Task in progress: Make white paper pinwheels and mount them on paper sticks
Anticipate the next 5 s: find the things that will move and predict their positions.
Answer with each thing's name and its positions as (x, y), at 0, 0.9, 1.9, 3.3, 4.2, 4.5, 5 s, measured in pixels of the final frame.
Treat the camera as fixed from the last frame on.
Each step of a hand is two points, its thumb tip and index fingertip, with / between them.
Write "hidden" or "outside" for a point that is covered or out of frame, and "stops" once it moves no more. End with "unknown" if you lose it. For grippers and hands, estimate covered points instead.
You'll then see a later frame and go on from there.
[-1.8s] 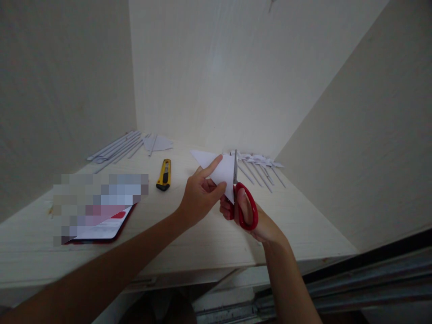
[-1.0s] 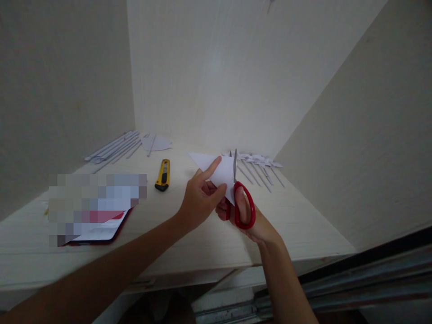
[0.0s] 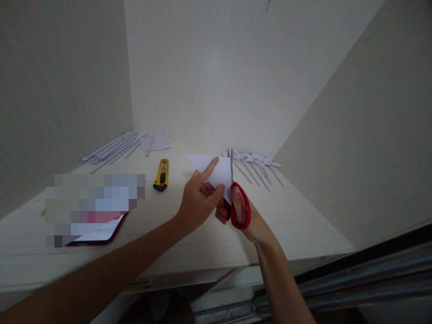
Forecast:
red-handled scissors: (234, 193) (238, 200) (243, 210) stops
white paper square: (216, 171) (212, 168) (203, 172) (211, 173) (212, 179) (214, 176) (214, 176)
left hand: (225, 186)/(216, 159) (219, 180)/(217, 160) (208, 186)/(204, 175) (208, 175)/(209, 170) (205, 171)/(211, 179) (212, 176)/(215, 186) (214, 178)/(216, 190)
right hand: (232, 187)/(220, 207) (235, 198)/(238, 207) (226, 204)/(227, 212) (218, 175)/(211, 170) (225, 174)/(215, 173) stops

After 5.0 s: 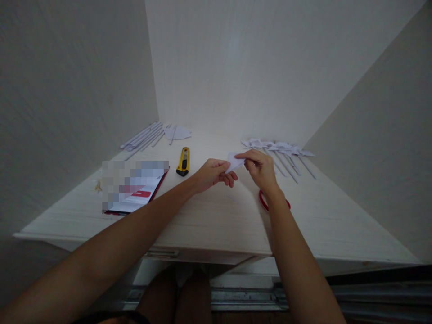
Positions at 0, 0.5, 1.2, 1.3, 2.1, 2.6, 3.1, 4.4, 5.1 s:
white paper square: (234, 162) (234, 162) (239, 174) (238, 174) (235, 174) (228, 171) (226, 163) (216, 189) (220, 188)
left hand: (234, 163)/(236, 176) (234, 165)/(235, 176) (232, 176)/(228, 187) (231, 176)/(228, 187) (232, 178)/(224, 188) (225, 172)/(216, 182) (223, 167)/(218, 174) (214, 179)/(218, 183) (219, 195)/(220, 191)
right hand: (248, 159)/(235, 158) (247, 160)/(235, 158) (238, 168)/(235, 168) (239, 169)/(236, 170) (236, 173)/(233, 181) (237, 178)/(240, 184) (234, 161)/(233, 172) (222, 182)/(227, 187) (224, 180)/(222, 183)

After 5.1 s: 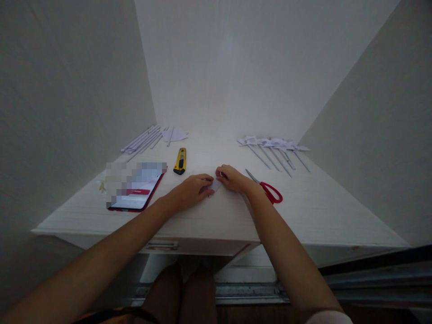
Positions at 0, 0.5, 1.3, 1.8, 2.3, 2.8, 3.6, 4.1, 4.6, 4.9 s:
left hand: (214, 190)/(216, 187) (217, 192)/(217, 182) (217, 194)/(218, 181) (214, 190)/(215, 188) (212, 192)/(213, 183) (222, 204)/(217, 183) (218, 225)/(224, 213) (215, 185)/(219, 178) (205, 192)/(209, 181) (212, 186)/(215, 174)
right hand: (219, 177)/(218, 180) (220, 176)/(217, 179) (225, 187)/(216, 178) (228, 182)/(225, 175) (222, 184)/(217, 177) (222, 184)/(217, 177) (223, 184)/(217, 178) (222, 185)/(216, 177) (223, 185)/(217, 175) (229, 187)/(220, 173)

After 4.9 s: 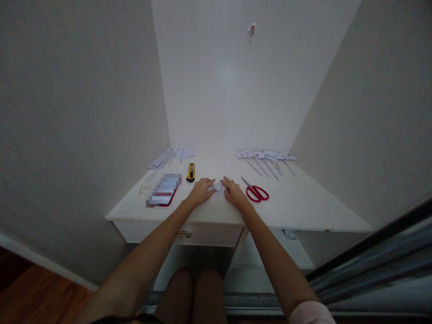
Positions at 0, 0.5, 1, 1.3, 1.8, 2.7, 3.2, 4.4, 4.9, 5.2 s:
white paper square: (218, 186) (218, 178) (222, 168) (221, 169) (222, 169) (220, 171) (220, 170) stops
left hand: (215, 189)/(216, 181) (215, 179)/(215, 179) (221, 173)/(219, 166) (223, 174)/(220, 166) (221, 172)/(221, 167) (216, 166)/(220, 174) (211, 166)/(212, 163) (216, 173)/(214, 160) stops
right hand: (227, 190)/(220, 180) (226, 178)/(221, 176) (224, 170)/(222, 167) (222, 174)/(222, 167) (222, 174)/(221, 170) (222, 175)/(222, 171) (226, 171)/(227, 171) (222, 177)/(223, 174) (221, 177)/(221, 174) (237, 168)/(237, 169)

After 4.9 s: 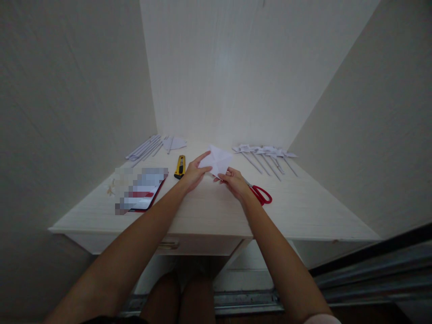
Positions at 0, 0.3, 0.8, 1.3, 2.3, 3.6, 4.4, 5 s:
red-handled scissors: (258, 192) (258, 192) (250, 191) (247, 164) (242, 164) (220, 176) stops
white paper square: (217, 161) (216, 163) (219, 162) (221, 149) (219, 149) (216, 143) stops
left hand: (213, 169)/(210, 151) (211, 170)/(209, 153) (215, 172)/(211, 153) (214, 159)/(219, 142) (214, 161)/(214, 143) (213, 155)/(212, 136) stops
right hand: (217, 175)/(218, 170) (237, 165)/(236, 166) (252, 193)/(254, 194) (236, 161)/(241, 164) (237, 160)/(234, 164) (227, 171)/(213, 182) stops

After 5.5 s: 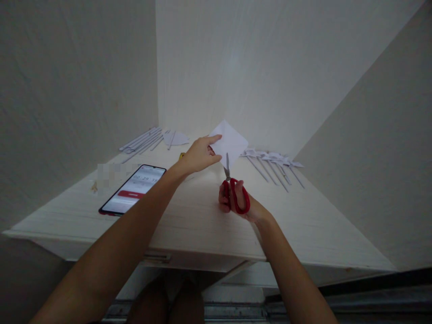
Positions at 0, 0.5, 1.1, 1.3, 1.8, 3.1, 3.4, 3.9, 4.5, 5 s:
red-handled scissors: (231, 185) (230, 185) (230, 185) (230, 185) (230, 186) (230, 186) (238, 192) (242, 171) (246, 152) (253, 164)
white paper square: (227, 144) (227, 143) (226, 143) (226, 143) (226, 143) (224, 145) (221, 145) (222, 161) (223, 178) (227, 161)
right hand: (238, 178)/(224, 193) (236, 177)/(224, 194) (234, 178)/(223, 194) (233, 178)/(224, 195) (232, 178)/(222, 194) (231, 180)/(225, 198) (244, 191)/(232, 203) unknown

